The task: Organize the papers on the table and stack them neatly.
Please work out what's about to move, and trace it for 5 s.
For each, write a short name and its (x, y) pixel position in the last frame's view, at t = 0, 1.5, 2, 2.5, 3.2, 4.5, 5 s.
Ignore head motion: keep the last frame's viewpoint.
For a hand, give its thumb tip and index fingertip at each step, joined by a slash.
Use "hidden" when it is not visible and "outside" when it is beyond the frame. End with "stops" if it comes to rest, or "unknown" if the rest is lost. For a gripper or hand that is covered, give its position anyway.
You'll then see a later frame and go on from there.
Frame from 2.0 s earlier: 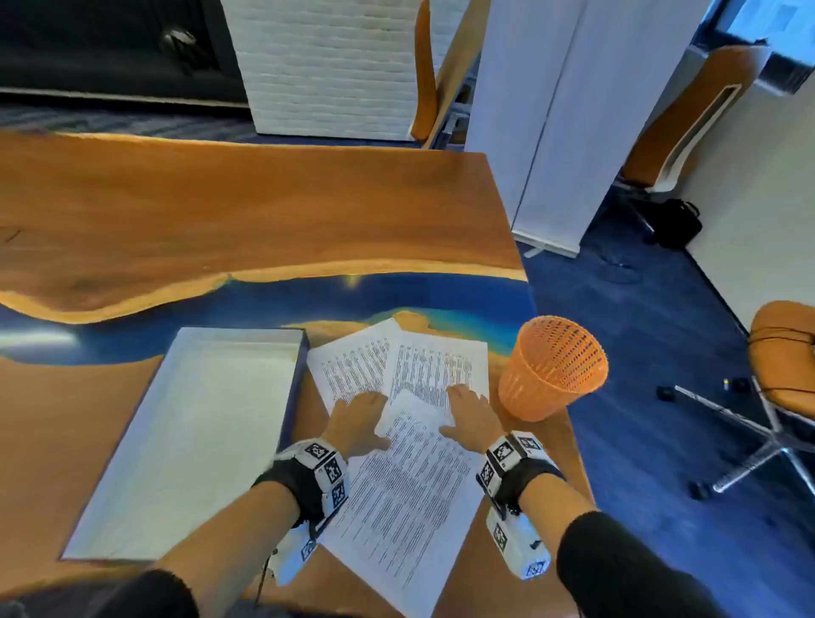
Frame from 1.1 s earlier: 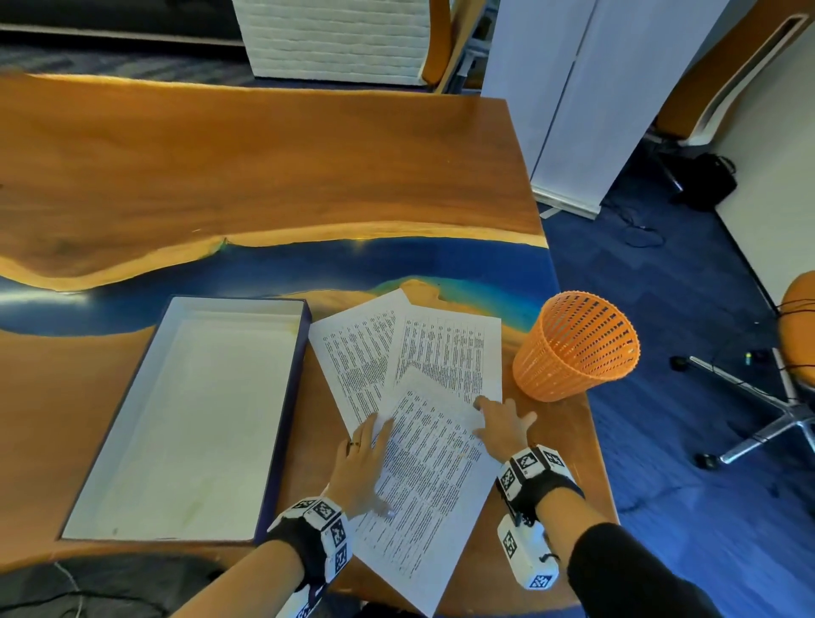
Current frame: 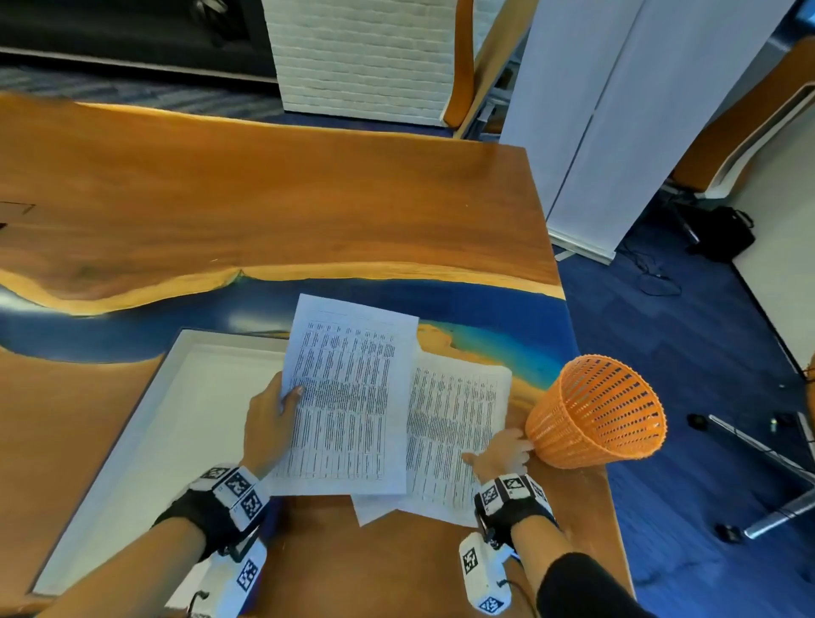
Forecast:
printed paper sheet: (346, 398) (338, 420) (346, 457) hidden hidden hidden hidden
printed paper sheet: (451, 433) (416, 426) (409, 452) (394, 467) (410, 384) (365, 345) (357, 315)
printed paper sheet: (373, 507) (373, 507) (373, 507) (373, 507) (373, 507) (373, 507) (358, 429)
left hand: (298, 386)/(299, 380) (354, 408)/(356, 397) (373, 433)/(382, 440) (354, 435)/(355, 457) (353, 396)/(356, 387) (319, 362)/(319, 339) (312, 340)/(311, 317)
right hand: (472, 456)/(511, 440) (468, 426)/(462, 418) (449, 431)/(445, 429) (438, 448)/(444, 428) (474, 395)/(472, 386) (445, 390)/(454, 371) (402, 413)/(443, 386)

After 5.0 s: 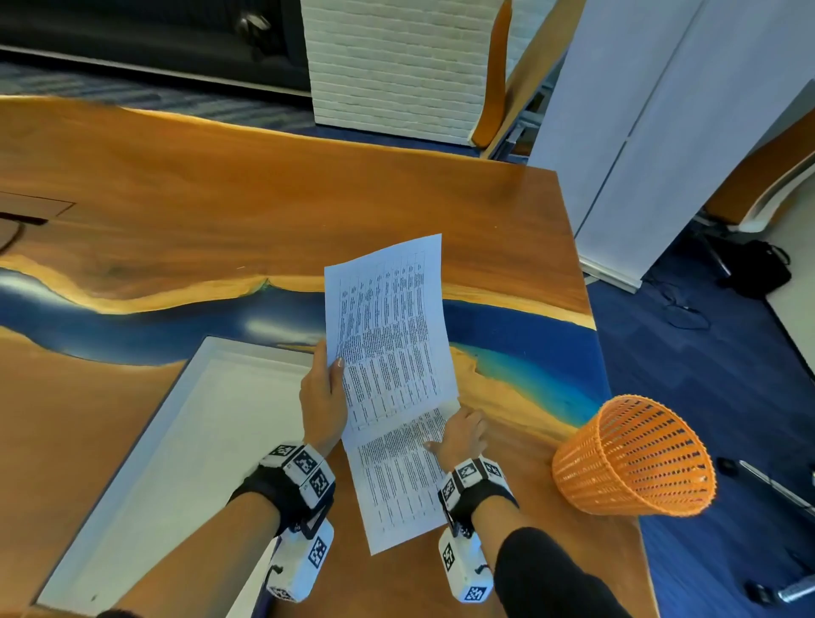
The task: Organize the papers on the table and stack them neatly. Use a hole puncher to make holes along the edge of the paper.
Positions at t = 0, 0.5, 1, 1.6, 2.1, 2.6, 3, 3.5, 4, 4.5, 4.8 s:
printed paper sheet: (388, 336) (376, 348) (363, 344) (353, 383) hidden hidden hidden hidden hidden hidden hidden
printed paper sheet: (401, 474) (429, 495) (505, 534) (492, 471) (435, 497) (459, 444) (464, 427) (467, 428) (457, 472) (491, 529) (478, 531)
left hand: (339, 359)/(340, 334) (326, 363)/(325, 351) (305, 371)/(301, 346) (307, 406)/(306, 382) (361, 411)/(398, 432) (391, 417)/(385, 388) (392, 411)/(387, 379) (401, 428)/(398, 402) (401, 448)/(403, 424) (430, 488)/(430, 460) (420, 490)/(421, 461)
right hand: (423, 439)/(466, 413) (468, 439)/(468, 419) (567, 463)/(556, 439) (526, 431)/(518, 423) (490, 445)/(505, 433) (497, 440)/(507, 408) (500, 429)/(510, 399) (508, 440)/(503, 420) (541, 510)/(530, 507) outside/(628, 616) outside

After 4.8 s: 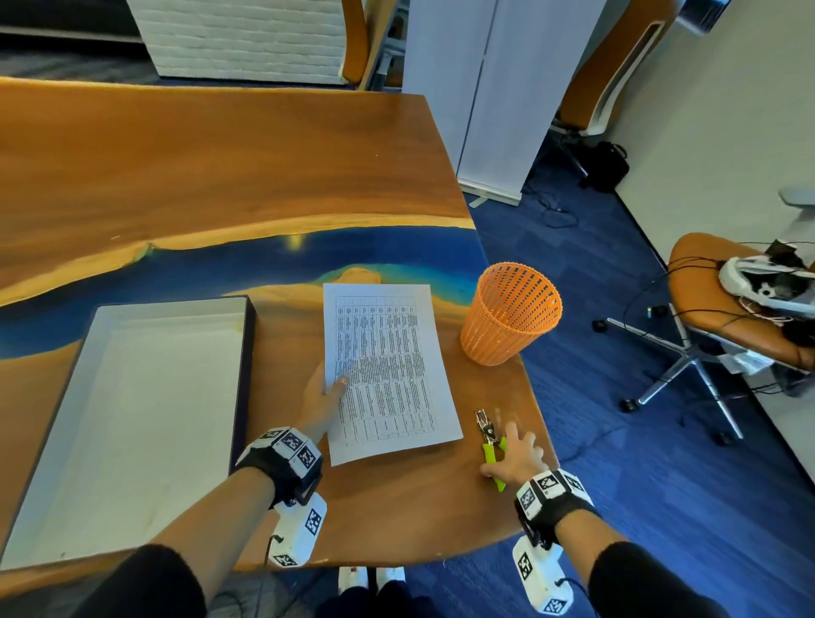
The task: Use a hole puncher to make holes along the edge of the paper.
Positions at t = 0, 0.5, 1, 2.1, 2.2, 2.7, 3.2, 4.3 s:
printed paper sheet: (386, 370) (338, 295) (347, 271) (349, 285) (349, 284) (356, 285) (367, 301) (362, 299)
green-handled hole puncher: (490, 445) (404, 419) (349, 423) (345, 426) (342, 427) (347, 429) (353, 431) (352, 422)
left hand: (347, 377)/(345, 358) (302, 312)/(293, 291) (307, 291)/(297, 269) (309, 306)/(303, 289) (309, 306)/(302, 287) (315, 307)/(308, 290) (330, 319)/(321, 299) (327, 318)/(321, 302)
right hand: (479, 469)/(508, 426) (404, 439)/(402, 429) (349, 441)/(344, 432) (338, 435)/(344, 436) (335, 432)/(343, 439) (339, 437)/(345, 442) (347, 452)/(352, 451) (352, 447)/(351, 415)

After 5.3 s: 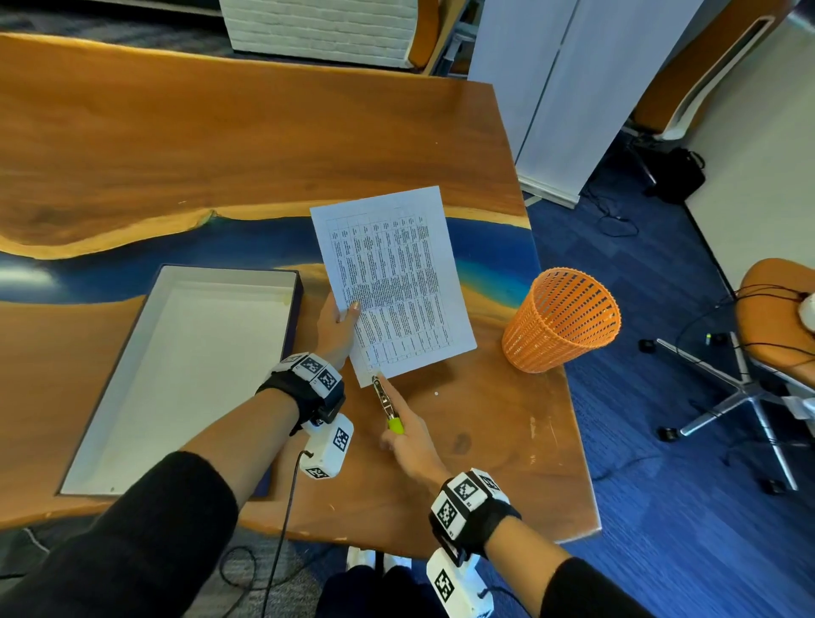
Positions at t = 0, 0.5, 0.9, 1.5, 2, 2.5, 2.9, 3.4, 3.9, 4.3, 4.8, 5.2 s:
green-handled hole puncher: (392, 417) (414, 416) (417, 416) (415, 415) (415, 410) stops
right hand: (388, 437)/(378, 374) (404, 435)/(391, 411) (409, 439)/(398, 421) (407, 435)/(399, 421) (408, 433)/(399, 415) (414, 434)/(408, 423) (415, 437)/(410, 427) (413, 435)/(410, 425) (414, 438)/(410, 426) (413, 441)/(404, 423) (414, 438)/(409, 423) (413, 440)/(414, 425)

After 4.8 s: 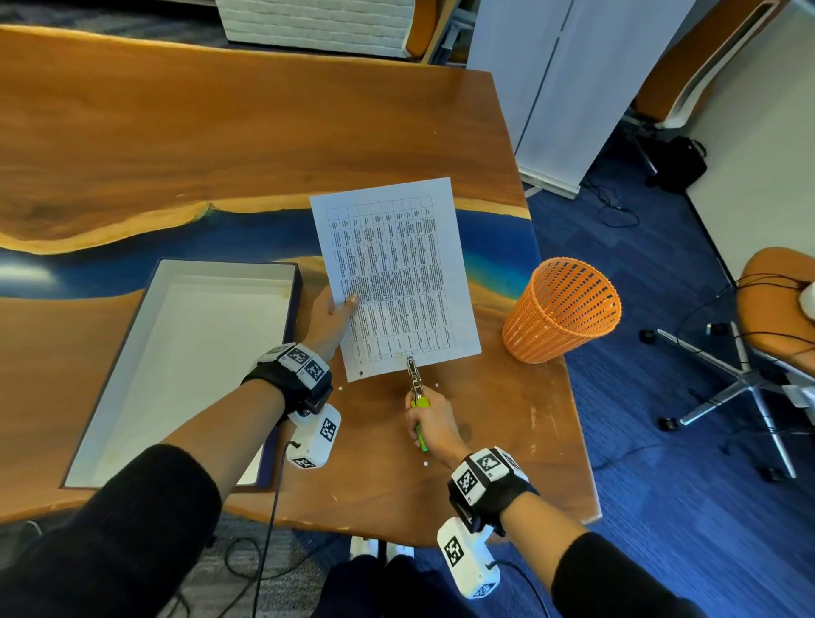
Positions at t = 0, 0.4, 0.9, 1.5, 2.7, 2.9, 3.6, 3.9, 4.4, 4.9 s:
green-handled hole puncher: (419, 399) (422, 399) (424, 395) (422, 392) (446, 397) (448, 395) (450, 391) stops
right hand: (415, 428)/(410, 413) (414, 430)/(415, 415) (417, 430)/(414, 417) (415, 416)/(411, 359) (436, 419)/(427, 392) (441, 421)/(436, 403) (444, 423)/(440, 403) (446, 423)/(441, 402) (444, 421)/(442, 402) (445, 412)/(441, 352)

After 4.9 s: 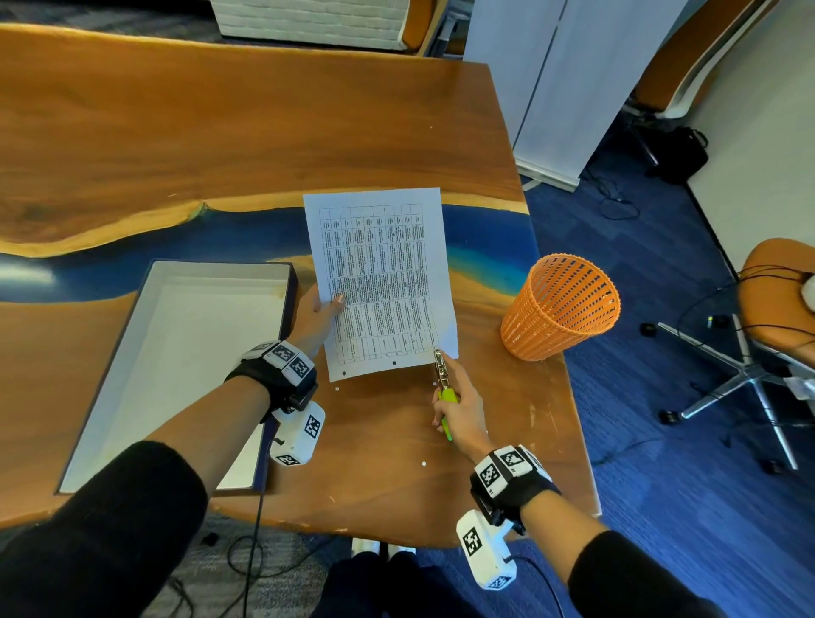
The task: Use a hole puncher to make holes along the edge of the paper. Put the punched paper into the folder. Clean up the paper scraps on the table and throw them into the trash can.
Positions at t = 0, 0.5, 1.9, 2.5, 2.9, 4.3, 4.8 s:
printed paper sheet: (382, 283) (380, 281) (381, 315) (410, 306) (401, 307) (204, 391) (200, 382)
green-handled hole puncher: (446, 392) (448, 396) (540, 498) stops
left hand: (344, 296)/(343, 284) (342, 296)/(338, 280) (338, 326)/(339, 307) (356, 326)/(354, 296) (345, 321)/(346, 304) (155, 359)/(147, 351) (388, 379)/(389, 337)
right hand: (443, 412)/(438, 351) (443, 421)/(440, 356) (461, 330)/(480, 314) (458, 324)/(463, 308) (465, 320)/(467, 301) (263, 355)/(254, 341) (464, 368)/(456, 364)

